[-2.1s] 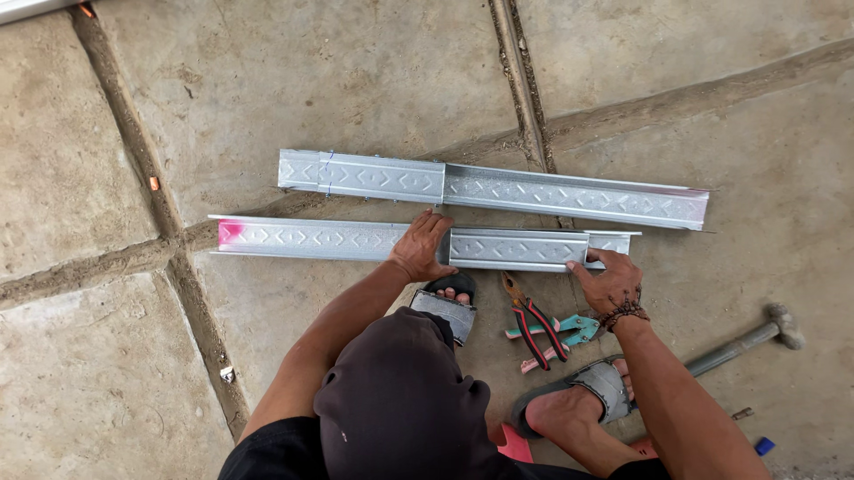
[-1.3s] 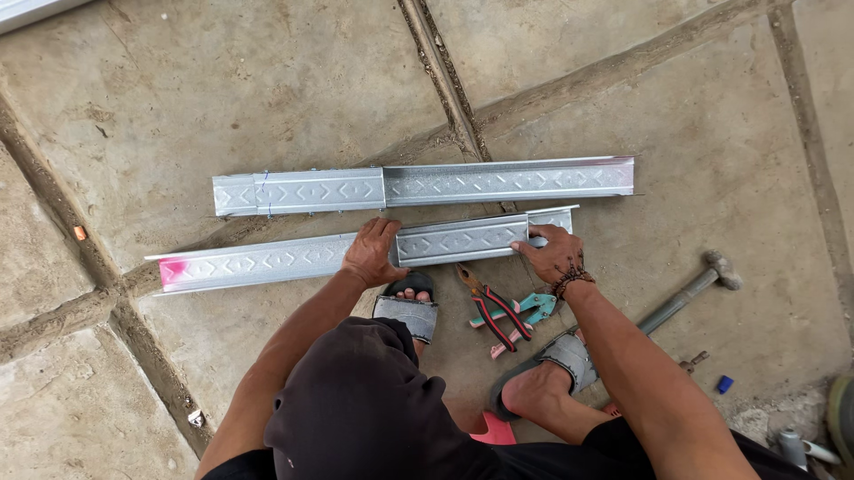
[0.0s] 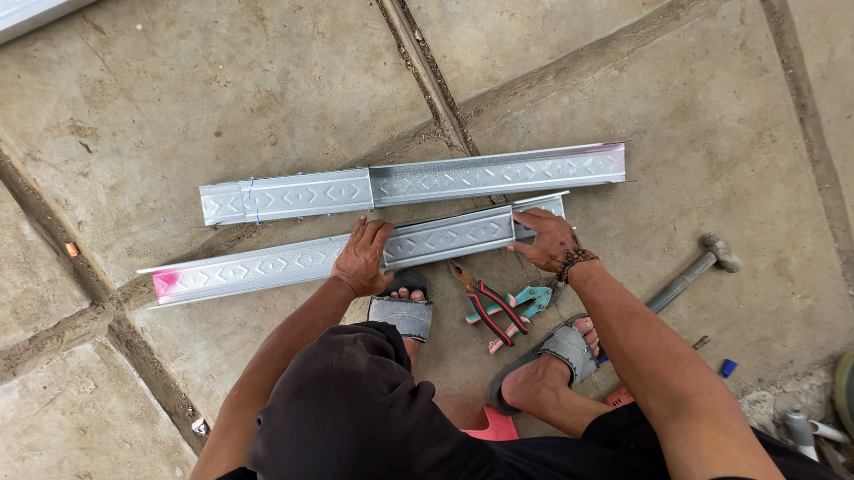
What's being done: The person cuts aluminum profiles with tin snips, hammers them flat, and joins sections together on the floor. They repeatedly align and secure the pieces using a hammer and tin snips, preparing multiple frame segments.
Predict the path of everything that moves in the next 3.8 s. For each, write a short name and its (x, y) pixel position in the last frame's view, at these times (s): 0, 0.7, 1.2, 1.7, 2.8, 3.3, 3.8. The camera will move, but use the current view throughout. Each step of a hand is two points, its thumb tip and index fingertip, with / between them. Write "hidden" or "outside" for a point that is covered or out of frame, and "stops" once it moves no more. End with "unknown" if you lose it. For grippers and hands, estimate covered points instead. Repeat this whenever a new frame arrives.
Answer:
left hand: (399, 272)/(396, 214) (402, 273)/(398, 213) (402, 273)/(400, 215) (403, 273)/(398, 215) (402, 272)/(390, 209) (405, 273)/(385, 204) (389, 272)/(364, 220)
right hand: (503, 246)/(508, 207) (512, 247)/(529, 193) (523, 242)/(511, 197) (526, 245)/(517, 198) (505, 257)/(499, 198) (504, 255)/(497, 200) (486, 262)/(473, 212)

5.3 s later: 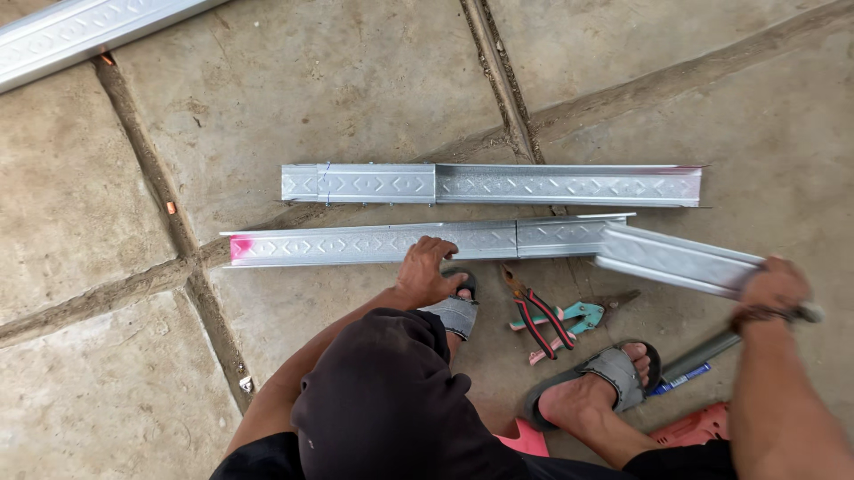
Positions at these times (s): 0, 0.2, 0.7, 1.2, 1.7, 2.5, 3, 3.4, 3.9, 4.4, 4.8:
long metal channel with bright pink end: (374, 244) (374, 245) (371, 246) (373, 245) (368, 248) (375, 262) (390, 258) (384, 260) (380, 255) (383, 263) (383, 276)
medium-short metal channel sleeve: (683, 263) (729, 300) (716, 279) (714, 268) stops
red and black pliers: (532, 311) (532, 311) (532, 311) (532, 311) (531, 313) (483, 278) (483, 271) (484, 277) (474, 270) (470, 271) (473, 278)
left hand: (466, 275)/(457, 248) (434, 275)/(421, 221) (413, 272)/(412, 220) (420, 270)/(417, 218) (416, 267)/(414, 222) (426, 270)/(419, 228) (437, 253)/(435, 219) (424, 251)/(428, 223) (428, 263)/(421, 220) (434, 276)/(425, 227) (435, 259)/(421, 243)
right hand: (755, 245)/(743, 256) (814, 255)/(802, 258) (782, 235)/(794, 243) (539, 314)/(560, 290) (537, 339)/(541, 338) (484, 308)/(474, 291) (478, 293)/(473, 269) (484, 301)/(484, 287) (470, 280)/(476, 280) (464, 283)/(492, 262) (471, 291)/(486, 282)

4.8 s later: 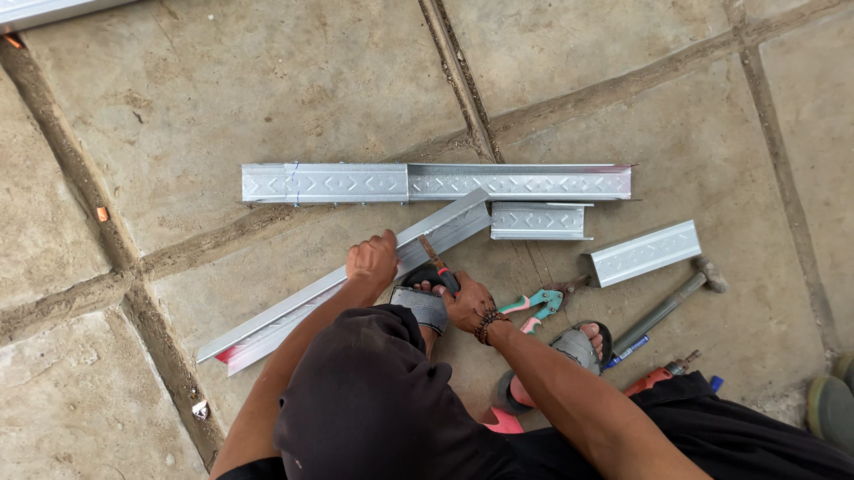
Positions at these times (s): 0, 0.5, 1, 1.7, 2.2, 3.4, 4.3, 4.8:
left hand: (403, 258)/(388, 244) (391, 245)/(389, 238) (406, 260)/(393, 241) (399, 252)/(394, 239) (400, 252)/(397, 234) (409, 244)/(401, 237) stops
right hand: (438, 288)/(451, 279) (441, 294)/(449, 280) (443, 292)/(444, 258) (445, 292)/(452, 287) (444, 301)/(446, 293) (447, 295)/(450, 287) (440, 293)/(445, 292) (442, 302)/(441, 277)

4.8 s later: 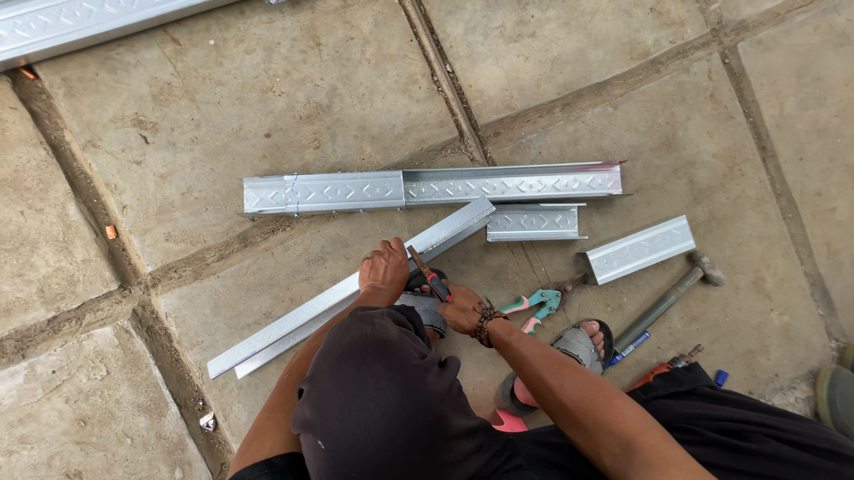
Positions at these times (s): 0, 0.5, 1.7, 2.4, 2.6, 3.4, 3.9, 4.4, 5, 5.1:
red and black pliers: (434, 281) (434, 275) (432, 275) (435, 279) (435, 279) (441, 276) (440, 277) (446, 272) (456, 276) (453, 272)
right hand: (440, 306)/(438, 282) (432, 297)/(429, 289) (432, 300)/(429, 275) (431, 308)/(431, 298) (428, 304)/(437, 299) (436, 302)/(442, 299) (433, 292)/(443, 296) (435, 295)/(445, 298) (450, 296)/(456, 295) (446, 294)/(456, 295)

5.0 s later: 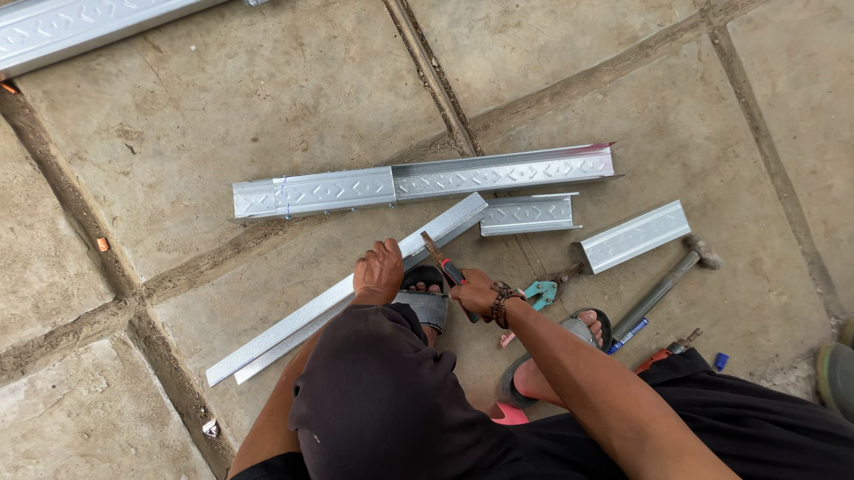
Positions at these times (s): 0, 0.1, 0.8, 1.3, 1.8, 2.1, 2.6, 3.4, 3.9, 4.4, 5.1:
long metal channel with bright pink end: (350, 288) (350, 288) (350, 288) (351, 287) (350, 282) (350, 281) (351, 282) (356, 292) (355, 291) (405, 216) (374, 117)
red and black pliers: (450, 272) (446, 267) (461, 274) (449, 263) (469, 282) (461, 267) (451, 276) (446, 278) (449, 273) (476, 202) (550, 131)
left hand: (399, 244)/(392, 237) (398, 244)/(391, 237) (399, 244)/(392, 237) (398, 246)/(391, 239) (406, 240)/(391, 231) (395, 242)/(392, 226) (408, 248)/(394, 234) (405, 245)/(402, 237) (397, 273)/(387, 244) (424, 240)/(421, 199) (444, 124)/(424, 110)
right hand: (444, 292)/(451, 291) (440, 291)/(450, 291) (456, 292)/(463, 292) (450, 284)/(456, 278) (466, 303)/(475, 299) (465, 289)/(467, 281) (451, 297)/(454, 293) (443, 301)/(444, 292) (445, 296)/(447, 293) (482, 232)/(475, 202) (533, 174)/(525, 145)

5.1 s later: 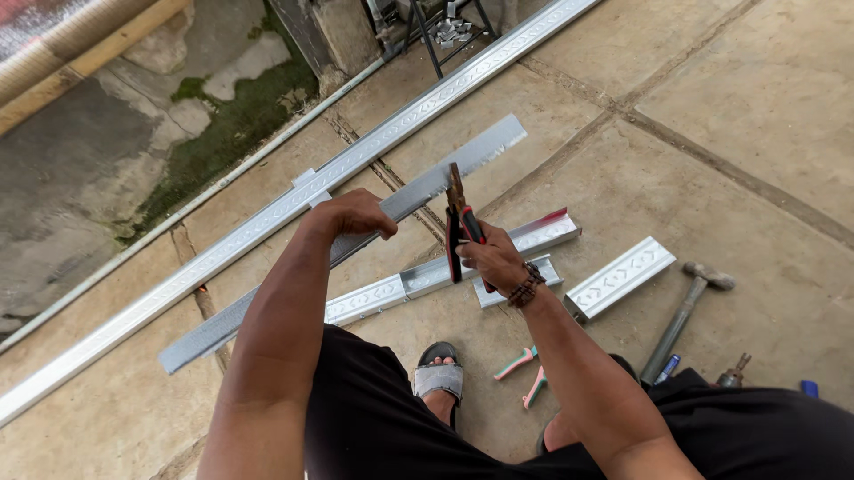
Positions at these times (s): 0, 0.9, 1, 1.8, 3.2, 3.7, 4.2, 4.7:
long metal channel with bright pink end: (350, 240) (380, 239) (379, 240) (380, 242) (380, 245) (393, 228) (390, 238) (367, 232)
red and black pliers: (462, 220) (495, 233) (494, 234) (494, 236) (493, 239) (486, 227) (483, 231) (485, 265)
left hand: (388, 233)/(382, 231) (417, 234)/(413, 228) (416, 235)/(413, 230) (418, 241)/(416, 235) (410, 233)/(408, 235) (395, 224)/(418, 234) (414, 231)/(401, 230) (402, 227)/(390, 225)
right hand: (459, 248)/(453, 233) (491, 258)/(487, 244) (490, 259)/(486, 244) (491, 263)/(490, 244) (488, 258)/(481, 246) (480, 246)/(472, 237) (473, 246)/(476, 245) (483, 288)/(485, 267)

